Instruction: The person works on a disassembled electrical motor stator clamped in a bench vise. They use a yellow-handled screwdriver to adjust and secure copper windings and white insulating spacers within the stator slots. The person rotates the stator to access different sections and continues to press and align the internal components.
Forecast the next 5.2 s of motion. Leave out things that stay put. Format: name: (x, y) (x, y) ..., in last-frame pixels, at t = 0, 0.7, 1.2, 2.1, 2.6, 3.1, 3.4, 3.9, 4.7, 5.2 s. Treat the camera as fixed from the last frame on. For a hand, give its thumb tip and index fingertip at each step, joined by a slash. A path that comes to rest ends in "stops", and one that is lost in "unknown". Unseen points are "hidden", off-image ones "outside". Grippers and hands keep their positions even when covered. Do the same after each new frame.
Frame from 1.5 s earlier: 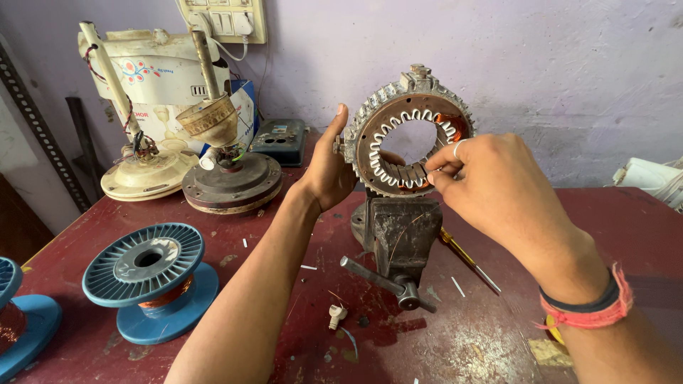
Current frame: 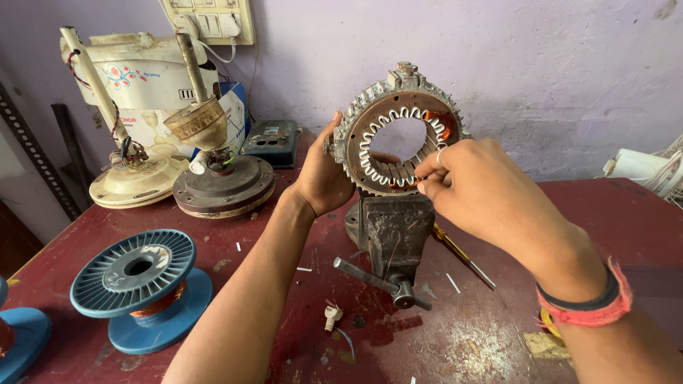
thin copper wire strand: (399, 235) (398, 241) (393, 247) (379, 212) (383, 211) (383, 211) (386, 209) (403, 223) hidden hidden
left hand: (337, 112)/(385, 123) (342, 129)/(375, 132) (379, 201)/(386, 169) (400, 193)/(398, 172) (394, 196)/(395, 170) (395, 198)/(398, 171) (395, 195)/(395, 169) (393, 194)/(390, 163) (394, 194)/(394, 171) (394, 195)/(396, 171)
right hand: (419, 183)/(418, 174) (415, 193)/(410, 185) (413, 195)/(409, 187) (406, 170)/(407, 166) (417, 187)/(416, 172) (419, 191)/(419, 190) (415, 205)/(417, 198) (416, 231)/(417, 223) (484, 137)/(464, 139) (414, 191)/(410, 139)

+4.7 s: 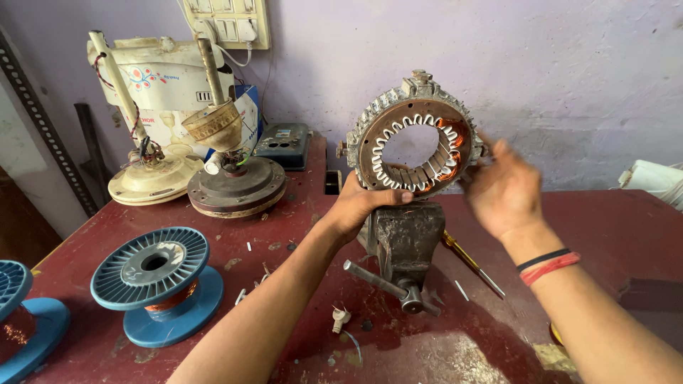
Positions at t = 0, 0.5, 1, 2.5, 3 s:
thin copper wire strand: hidden hidden hidden (405, 216) (422, 228)
right hand: (499, 143)/(478, 145) (427, 196)/(424, 143) (429, 193)/(416, 165) (431, 199)/(428, 199) (446, 254)/(459, 264)

